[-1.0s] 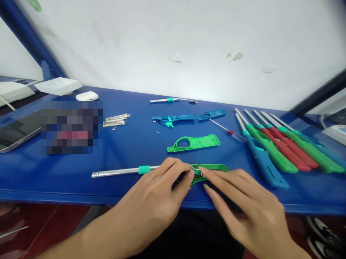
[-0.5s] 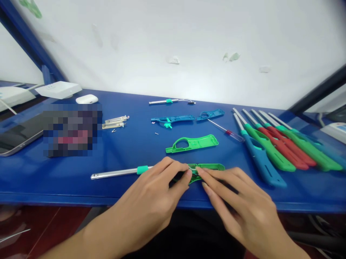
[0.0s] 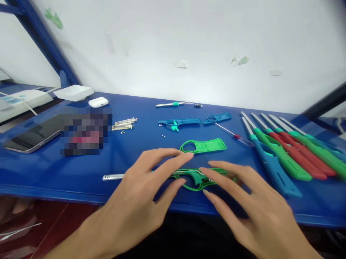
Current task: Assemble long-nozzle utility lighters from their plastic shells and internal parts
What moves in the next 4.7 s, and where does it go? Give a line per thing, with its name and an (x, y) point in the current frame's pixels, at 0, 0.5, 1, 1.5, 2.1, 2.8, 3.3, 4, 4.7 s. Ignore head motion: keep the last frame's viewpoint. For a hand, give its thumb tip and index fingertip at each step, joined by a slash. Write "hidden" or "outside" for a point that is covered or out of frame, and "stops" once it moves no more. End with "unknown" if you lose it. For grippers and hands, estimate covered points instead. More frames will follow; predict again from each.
green lighter half-shell with metal nozzle and trigger: (190, 176) (183, 177) (184, 177) (187, 181) (188, 182) stops
small beige plastic lever: (126, 121) (126, 121) (126, 121) (126, 121) (126, 121) (126, 121) (126, 121) (119, 117) (135, 162)
left hand: (179, 177)/(192, 157) (162, 175)/(173, 176) (166, 180)/(169, 181) (167, 177)/(176, 172) (166, 177)/(177, 176) (168, 181)/(177, 176) (113, 126)/(119, 129) (115, 124)/(113, 123) (131, 174)/(135, 172)
right hand: (212, 191)/(201, 172) (202, 188)/(191, 176) (200, 190)/(189, 177) (215, 183)/(207, 180) (212, 189)/(201, 180) (191, 169)/(189, 159) (161, 134)/(162, 129) (158, 126)/(158, 119) (163, 130)/(163, 124)

